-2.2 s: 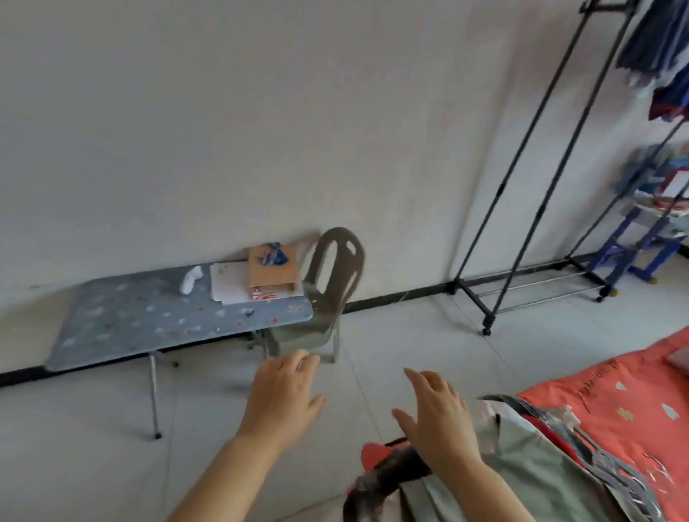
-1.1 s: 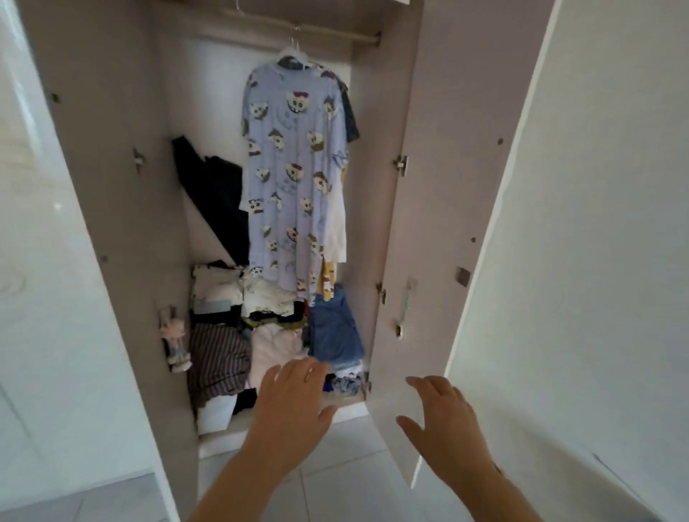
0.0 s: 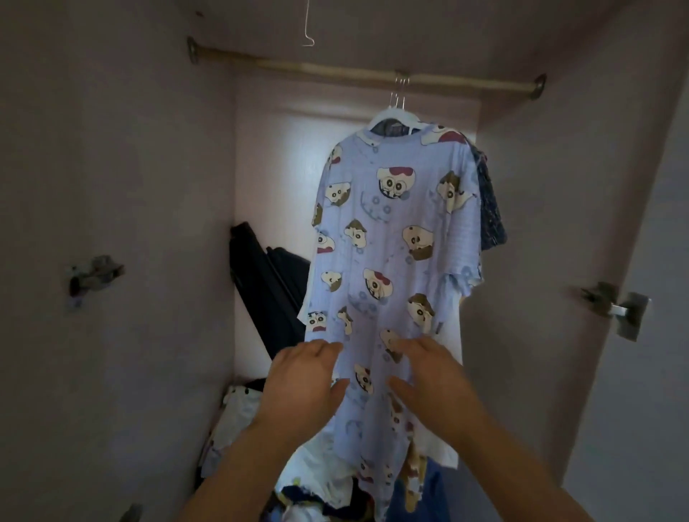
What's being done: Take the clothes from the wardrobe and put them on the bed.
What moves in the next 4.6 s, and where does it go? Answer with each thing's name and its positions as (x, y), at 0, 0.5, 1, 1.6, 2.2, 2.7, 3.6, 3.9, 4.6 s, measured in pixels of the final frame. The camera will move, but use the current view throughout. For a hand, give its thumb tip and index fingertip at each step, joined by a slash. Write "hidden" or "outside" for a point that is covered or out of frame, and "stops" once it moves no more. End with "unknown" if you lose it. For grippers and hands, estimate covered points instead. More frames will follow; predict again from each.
lavender cartoon-print nightdress on hanger: (385, 280) (385, 280) (385, 280) (395, 193) (383, 194) (384, 180) (372, 345) (386, 412) outside
left hand: (353, 365)/(349, 325) (351, 250)/(350, 231) (359, 174)/(360, 154) (379, 147)/(371, 117) (368, 151)/(355, 120) (365, 132)/(350, 96) (358, 279)/(346, 265) (367, 319)/(364, 296) outside
right hand: (383, 370)/(386, 337) (369, 252)/(369, 229) (377, 160)/(373, 139) (398, 151)/(413, 119) (389, 134)/(402, 107) (393, 120)/(408, 86) (390, 287)/(405, 263) (420, 334)/(436, 304) unknown

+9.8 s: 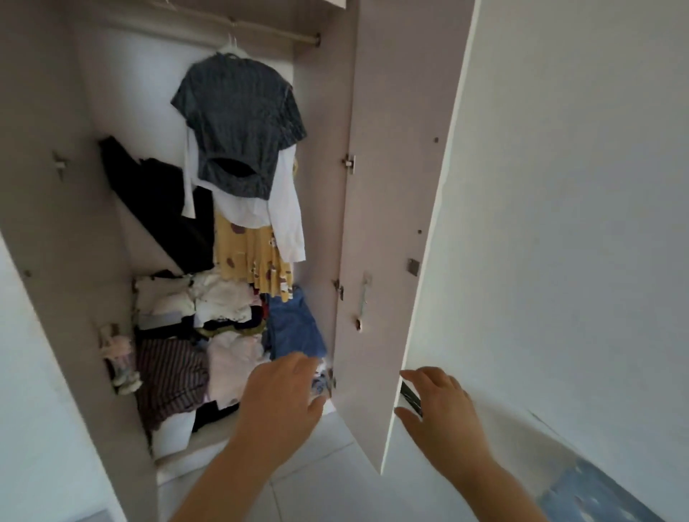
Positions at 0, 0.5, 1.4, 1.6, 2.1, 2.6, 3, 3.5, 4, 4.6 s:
dark gray knit top on hanger: (237, 124) (237, 124) (237, 124) (237, 124) (223, 96) (224, 90) (227, 105) (240, 167) (254, 199) (318, 265)
left hand: (327, 388)/(320, 350) (280, 266)/(275, 247) (242, 153)/(235, 138) (236, 131)/(229, 115) (224, 92)/(218, 76) (216, 74)/(208, 54) (222, 106)/(206, 83) (229, 174)/(217, 162) (248, 198)/(244, 187) (314, 241)/(322, 226)
right hand: (391, 400)/(394, 361) (317, 273)/(320, 256) (254, 152)/(252, 137) (244, 127)/(241, 111) (233, 81)/(238, 51) (237, 62)/(245, 38) (242, 109)/(250, 90) (249, 173)/(253, 160) (273, 202)/(283, 190) (338, 251)/(359, 232)

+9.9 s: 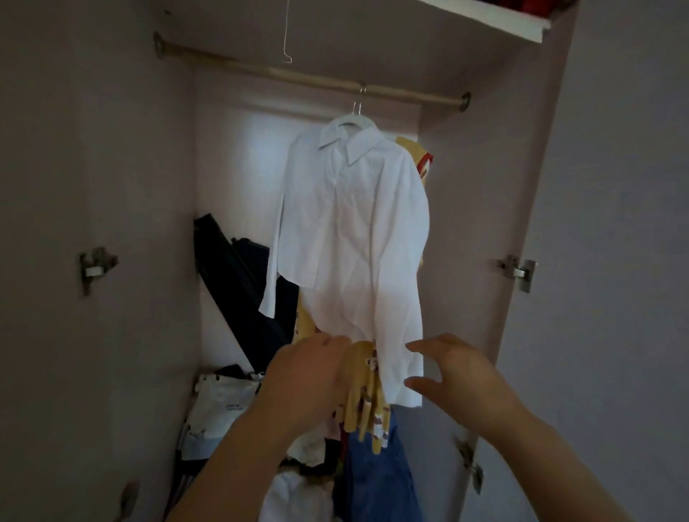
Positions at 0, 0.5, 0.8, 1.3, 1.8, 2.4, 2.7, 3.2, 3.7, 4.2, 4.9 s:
white collared shirt on hanger: (350, 237) (350, 237) (350, 237) (360, 208) (352, 192) (346, 188) (342, 230) (340, 326) (382, 423) outside hidden
left hand: (354, 358)/(356, 332) (346, 252)/(343, 226) (341, 212)/(337, 190) (336, 164)/(332, 143) (332, 132)/(327, 111) (334, 127)/(327, 105) (337, 160)/(331, 143) (340, 255)/(338, 245) (387, 330)/(394, 323) outside unknown
right hand: (401, 372)/(398, 333) (360, 247)/(359, 225) (349, 206)/(347, 186) (353, 129)/(357, 110) (360, 114)/(362, 103) (359, 104)/(361, 92) (350, 159)/(351, 148) (358, 254)/(356, 249) (410, 342)/(413, 335) outside unknown

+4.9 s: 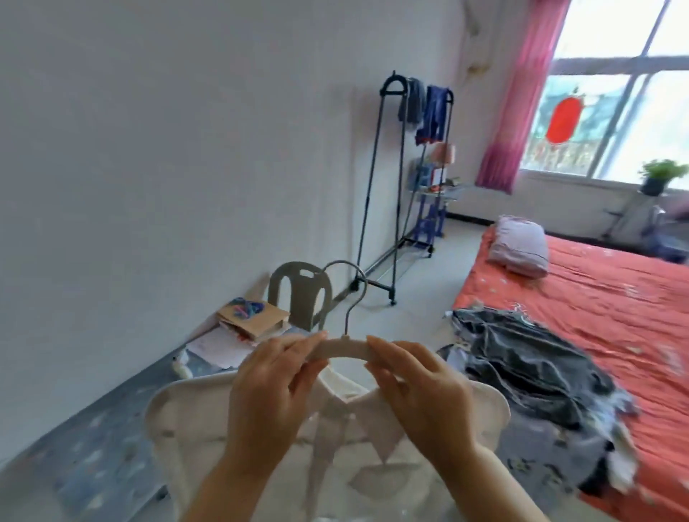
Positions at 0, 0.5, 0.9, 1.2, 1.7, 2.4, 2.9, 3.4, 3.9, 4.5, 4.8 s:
white collared shirt on hanger: (339, 457) (511, 448) (571, 417) (569, 387) (554, 353) (523, 372) (501, 380) (501, 380) hidden hidden hidden
left hand: (326, 358)/(320, 331) (537, 335)/(544, 317) (614, 304)/(621, 290) (606, 283)/(610, 271) (579, 262)/(582, 255) (543, 290)/(540, 282) (536, 298)/(530, 291) (487, 284)/(475, 273) (414, 438)/(381, 419) unknown
right hand: (371, 357)/(371, 334) (591, 347)/(588, 331) (658, 321)/(660, 304) (638, 297)/(642, 281) (602, 272)/(604, 261) (562, 300)/(558, 292) (563, 314)/(555, 310) (507, 288)/(496, 281) (407, 362)/(380, 350) outside unknown

